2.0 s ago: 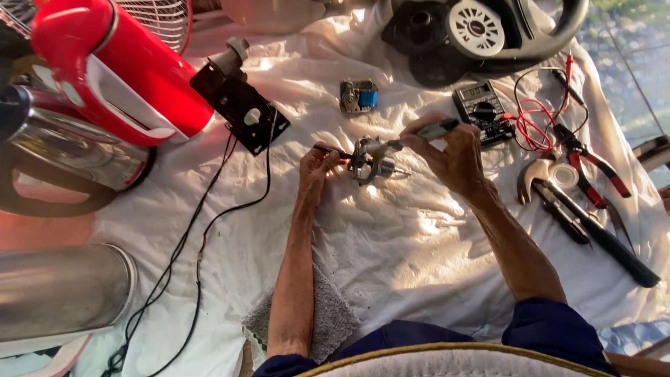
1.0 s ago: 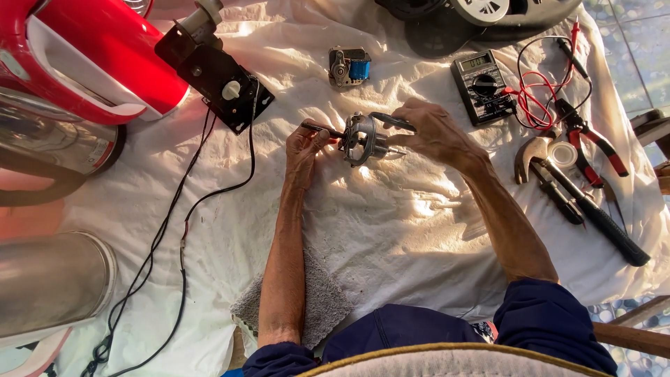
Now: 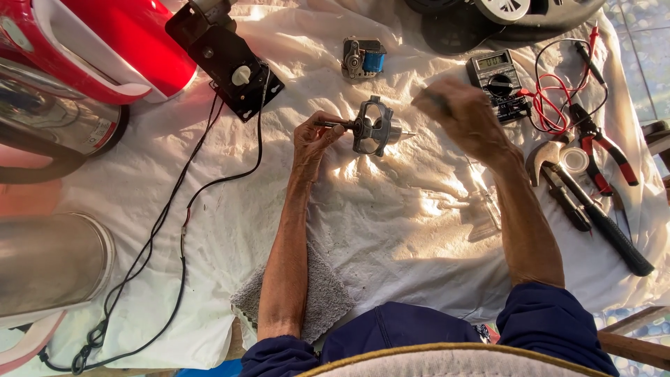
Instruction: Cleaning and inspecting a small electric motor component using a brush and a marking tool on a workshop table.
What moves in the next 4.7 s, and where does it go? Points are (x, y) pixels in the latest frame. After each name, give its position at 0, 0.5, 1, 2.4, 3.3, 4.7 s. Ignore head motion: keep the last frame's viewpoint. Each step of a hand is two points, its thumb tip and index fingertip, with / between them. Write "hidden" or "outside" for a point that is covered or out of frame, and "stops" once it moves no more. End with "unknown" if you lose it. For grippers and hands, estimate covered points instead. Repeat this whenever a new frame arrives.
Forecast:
metal motor rotor with end housing and shaft: (373, 128) (372, 130) (373, 130) (371, 130) (365, 139) (372, 128)
paintbrush with black and green handle: (435, 102) (416, 103) (432, 94) (426, 110) (343, 90) (407, 120)
right hand: (419, 104)/(423, 110) (393, 90)/(391, 106) (414, 78)/(406, 98) (412, 92)/(405, 108) (341, 110)/(346, 93) (406, 141)/(409, 129)

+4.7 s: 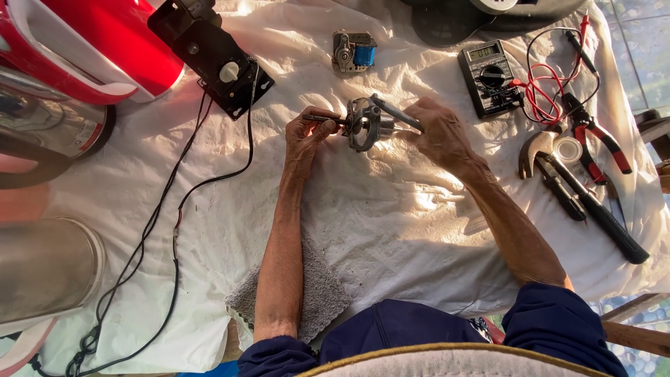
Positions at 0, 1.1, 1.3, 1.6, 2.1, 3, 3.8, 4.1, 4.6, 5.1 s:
paintbrush with black and green handle: (400, 115) (436, 98) (476, 101) (447, 111) (438, 117) (438, 117) (393, 103) (374, 100) (407, 108) (389, 114)
right hand: (400, 137)/(403, 124) (420, 100)/(432, 111) (448, 94)/(432, 107) (413, 106)/(407, 105) (406, 105)/(406, 114) (406, 104)/(407, 115) (361, 101)/(368, 111) (345, 103)/(356, 105) (369, 104)/(381, 104) (360, 118)/(367, 111)

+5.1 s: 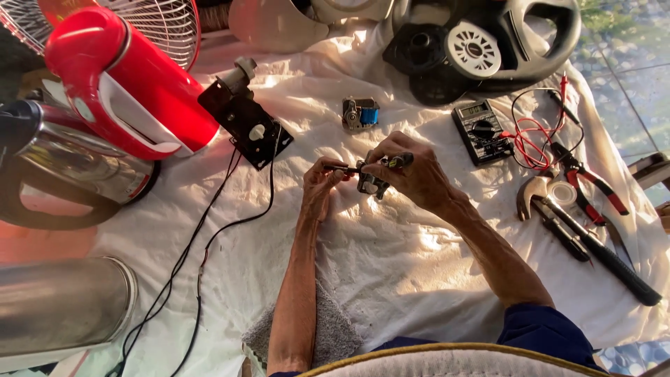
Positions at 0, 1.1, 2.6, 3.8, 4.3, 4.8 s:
paintbrush with black and green handle: (389, 163) (415, 149) (409, 167) (432, 153) (375, 136) (370, 118)
right hand: (365, 167)/(371, 161) (404, 148)/(405, 145) (401, 179)/(410, 171) (417, 143)/(414, 156) (361, 145)/(365, 137) (356, 125)/(369, 114)

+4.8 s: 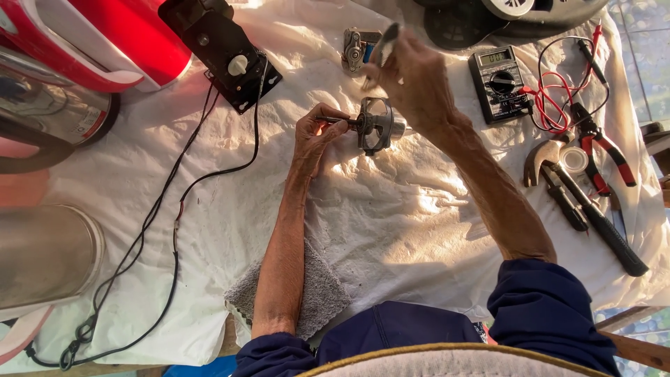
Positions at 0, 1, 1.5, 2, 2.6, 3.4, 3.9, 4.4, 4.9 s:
paintbrush with black and green handle: (380, 57) (420, 78) (411, 118) (413, 116) (495, 92) (429, 84) (444, 142) (438, 179) (426, 166)
right hand: (362, 64)/(380, 50) (426, 78)/(419, 68) (409, 132)/(416, 127) (407, 128)/(416, 120) (474, 78)/(456, 92) (403, 70)/(416, 91) (416, 122)/(421, 140) (409, 165)/(408, 169) (401, 155)/(393, 152)

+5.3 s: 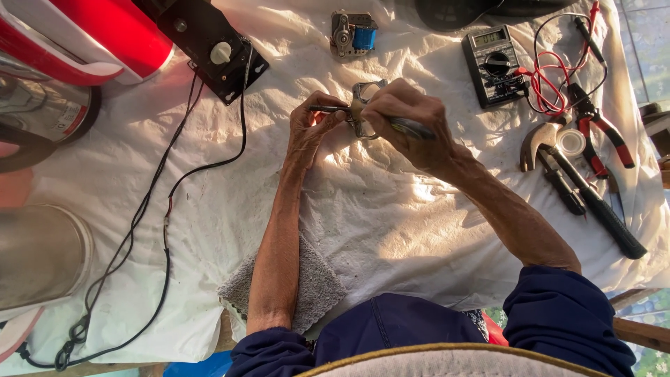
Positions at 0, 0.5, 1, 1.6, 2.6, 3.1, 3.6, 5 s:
paintbrush with black and green handle: (400, 124) (382, 85) (424, 74) (439, 114) (424, 118) (435, 139) (403, 152) (436, 153)
right hand: (367, 113)/(366, 118) (353, 76)/(364, 90) (397, 56)/(405, 75) (418, 108)/(419, 105) (405, 115)/(409, 112) (401, 131)/(394, 121) (382, 145)/(373, 144) (411, 142)/(406, 139)

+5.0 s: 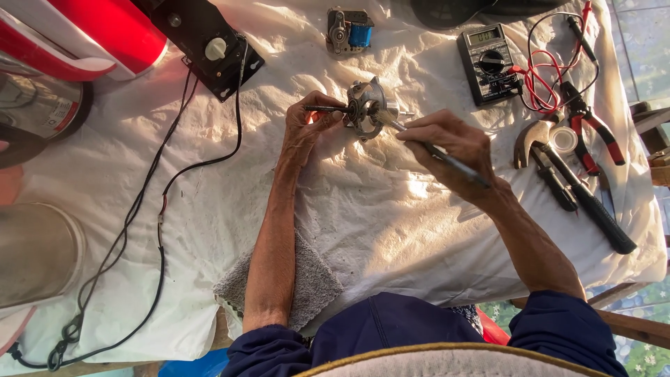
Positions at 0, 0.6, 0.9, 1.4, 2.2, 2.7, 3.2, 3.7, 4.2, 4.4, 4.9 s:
paintbrush with black and green handle: (431, 149) (452, 125) (442, 109) (449, 107) (437, 123) (423, 107) (442, 95) (432, 96) (446, 92) stops
right hand: (406, 138)/(402, 135) (420, 119)/(418, 111) (416, 99)/(413, 91) (420, 85)/(419, 90) (404, 104)/(409, 112) (398, 99)/(413, 108) (416, 76)/(427, 92) (412, 82)/(427, 99) (422, 72)/(432, 90) (418, 77)/(412, 93) (424, 75)/(423, 97)

